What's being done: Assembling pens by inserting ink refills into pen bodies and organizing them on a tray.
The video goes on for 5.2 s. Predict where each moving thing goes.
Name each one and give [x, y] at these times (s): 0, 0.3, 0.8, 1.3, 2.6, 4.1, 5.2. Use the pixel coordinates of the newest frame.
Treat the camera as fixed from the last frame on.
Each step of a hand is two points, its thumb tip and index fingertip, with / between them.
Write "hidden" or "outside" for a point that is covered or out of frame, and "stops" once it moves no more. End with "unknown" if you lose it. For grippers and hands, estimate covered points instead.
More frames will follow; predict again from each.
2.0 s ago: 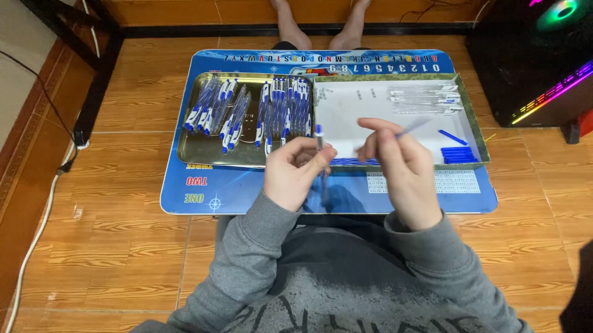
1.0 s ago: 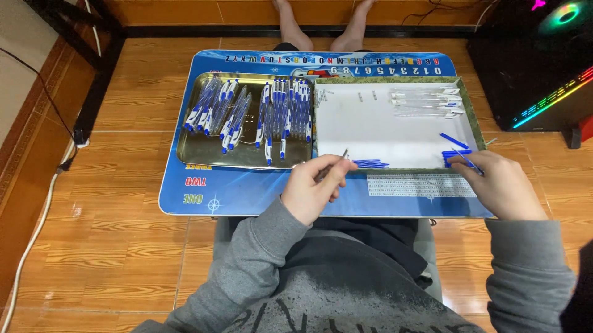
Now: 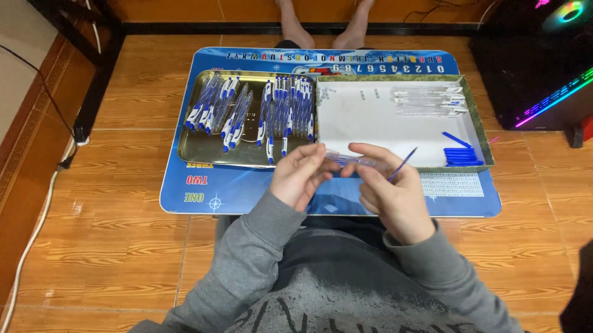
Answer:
thin blue refill rod: [402, 164] [407, 145] [494, 85] [435, 110] [336, 86] [326, 143] [357, 144]
clear pen body with white clip: [354, 160] [374, 136] [450, 73] [429, 115] [432, 125] stops
blue ink refill: [350, 160] [355, 150] [336, 143] [325, 148] [332, 149] [308, 155] [358, 161]
left hand: [319, 149]/[322, 148] [336, 163]/[338, 159] [324, 161]/[334, 155] [316, 165]/[324, 164] [320, 162]/[333, 163] [308, 153]/[320, 154] [321, 168]/[338, 160]
right hand: [363, 168]/[354, 142] [369, 143]/[364, 135] [441, 81]/[437, 71] [433, 121]/[434, 106] [331, 102]/[328, 102] [311, 149]/[298, 138] [357, 157]/[355, 153]

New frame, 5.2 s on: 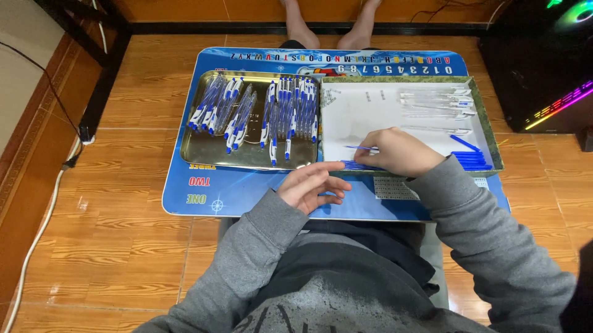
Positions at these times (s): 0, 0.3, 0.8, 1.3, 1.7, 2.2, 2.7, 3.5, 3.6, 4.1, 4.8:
thin blue refill rod: [361, 147] [360, 148] [355, 147] [394, 132] [488, 147] [475, 136] [464, 139] [456, 143] [438, 149] [435, 151] [382, 178]
clear pen body with white clip: hidden hidden hidden [224, 104] [224, 104] [224, 104] [221, 110] [200, 114] [244, 116] [337, 174] [340, 162]
blue pen plunger: hidden hidden hidden hidden hidden hidden hidden [167, 98] [201, 101] [314, 136] [311, 133]
blue ink refill: hidden hidden hidden hidden hidden hidden hidden [207, 120] [253, 120] [341, 184] [343, 167]
left hand: [324, 171]/[342, 163] [323, 171]/[342, 165] [324, 170]/[342, 163] [282, 145]/[293, 138] [227, 147]/[221, 138] [212, 131]/[209, 130] [215, 132]/[207, 130] [177, 100]/[167, 89] [214, 107]/[208, 96] [314, 138]/[322, 131] [315, 135]/[315, 127]
right hand: [361, 160]/[359, 156] [359, 163]/[359, 161] [354, 164]/[354, 160] [385, 144]/[382, 143] [463, 153]/[450, 157] [450, 140]/[436, 144] [441, 142]/[427, 148] [433, 146]/[420, 151] [418, 153]/[403, 158] [411, 139]/[376, 157] [353, 161]/[337, 157]

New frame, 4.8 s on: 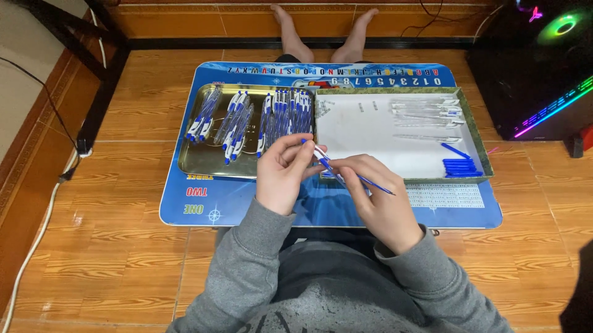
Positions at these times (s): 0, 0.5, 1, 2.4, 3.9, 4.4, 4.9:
thin blue refill rod: [372, 183] [381, 171] [377, 161] [468, 163] [467, 72] [427, 124] [440, 111]
clear pen body with white clip: [332, 168] [330, 160] [334, 159] [338, 175] [429, 92] [422, 122] [427, 121]
blue pen plunger: [306, 142] [316, 144] [337, 145] [453, 167] hidden hidden hidden
blue ink refill: [336, 174] [334, 166] hidden hidden [352, 162] [335, 161] [337, 163]
left hand: [309, 144]/[309, 137] [329, 156]/[325, 138] [338, 168]/[332, 152] [338, 182]/[344, 171] [330, 185]/[337, 182] [323, 188]/[331, 186] [327, 191]/[329, 186]
right hand: [344, 167]/[330, 164] [353, 159]/[333, 160] [365, 152]/[340, 158] [457, 174]/[459, 167] [429, 90]/[423, 85] [423, 129]/[425, 121] [438, 123]/[439, 109]

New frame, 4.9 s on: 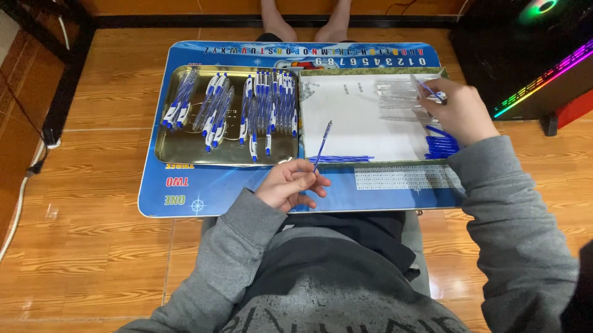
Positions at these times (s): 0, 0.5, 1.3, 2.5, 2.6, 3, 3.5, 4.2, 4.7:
thin blue refill rod: [428, 90] [443, 72] [353, 106] [321, 80] [311, 92] [342, 111] [347, 142] [352, 136] [404, 109]
clear pen body with white clip: [415, 100] [418, 82] [419, 76] hidden hidden hidden hidden hidden hidden
blue ink refill: [322, 147] [322, 142] [327, 145] [315, 134] [302, 130] [321, 113] [334, 159] stops
left hand: [312, 177]/[315, 172] [311, 174]/[315, 168] [321, 175]/[323, 172] [313, 167]/[315, 165] [307, 161]/[311, 160] [305, 161]/[315, 155] [304, 160]/[317, 155] [261, 141]/[276, 137] [199, 133]/[191, 122]
right hand: [426, 102]/[427, 87] [439, 87]/[436, 84] [338, 115]/[329, 136] [310, 96]/[311, 107] [302, 102]/[299, 120] [326, 123]/[327, 115] [344, 158]/[346, 155] [345, 147]/[346, 145] [393, 120]/[383, 125]

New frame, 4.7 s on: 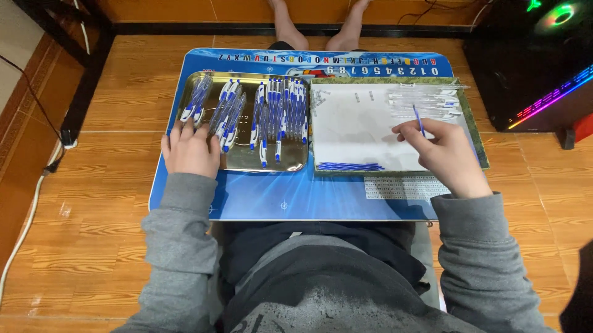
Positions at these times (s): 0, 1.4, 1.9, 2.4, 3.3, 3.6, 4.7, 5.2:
thin blue refill rod: [418, 120] hidden hidden hidden [374, 140] [383, 138] [443, 99] [460, 160]
clear pen body with white clip: [198, 99] [192, 105] [187, 110] [211, 77] [321, 128] [330, 138] [346, 157] [325, 165]
blue pen plunger: hidden hidden [175, 134] [181, 105] [293, 112] [309, 112] [394, 120] [450, 168]
blue ink refill: hidden hidden [192, 105] [224, 73] [330, 135] [337, 146] hidden [319, 182]
left hand: [214, 137]/[207, 127] [191, 133]/[183, 126] [182, 125]/[177, 122] [213, 92]/[198, 72] [315, 128]/[314, 112] [329, 134]/[327, 118] [343, 156]/[353, 149] [330, 149]/[344, 141]
right hand: [406, 130]/[396, 135] outside unknown

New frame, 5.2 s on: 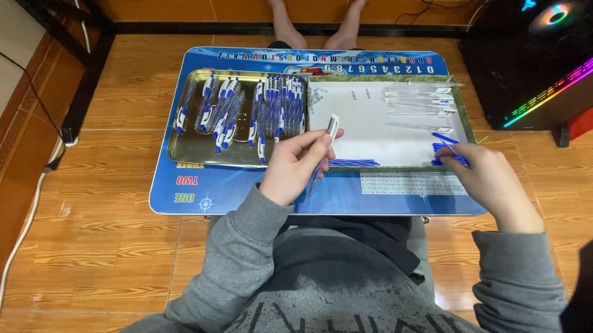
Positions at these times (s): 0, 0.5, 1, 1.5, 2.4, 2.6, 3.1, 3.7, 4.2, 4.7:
thin blue refill rod: [456, 153] [470, 159] [474, 144] [408, 115] [434, 93] [427, 102] [437, 95] [376, 55] [325, 75] [348, 71]
clear pen body with white clip: [322, 155] [322, 153] [324, 156] [346, 122] [419, 92] [422, 86] [427, 83] stops
blue ink refill: [316, 174] [317, 172] [326, 170] [343, 123] [334, 109] [333, 109] [333, 109] [340, 119] [332, 117] [327, 108]
left hand: [327, 140]/[340, 133] [326, 139]/[339, 131] [316, 136]/[319, 111] [300, 128]/[303, 121] [308, 142]/[316, 139] [307, 143]/[315, 139] [306, 142]/[312, 138] [310, 147]/[314, 146] [304, 146]/[311, 144] [300, 143]/[308, 141]
right hand: [446, 161]/[443, 154] [458, 166]/[460, 162] [451, 146]/[450, 149] [364, 127]/[358, 112] [426, 102]/[421, 87] [425, 108]/[420, 97] [418, 108]/[418, 97] [350, 70]/[342, 75] [317, 95]/[316, 105] [332, 77]/[324, 85]

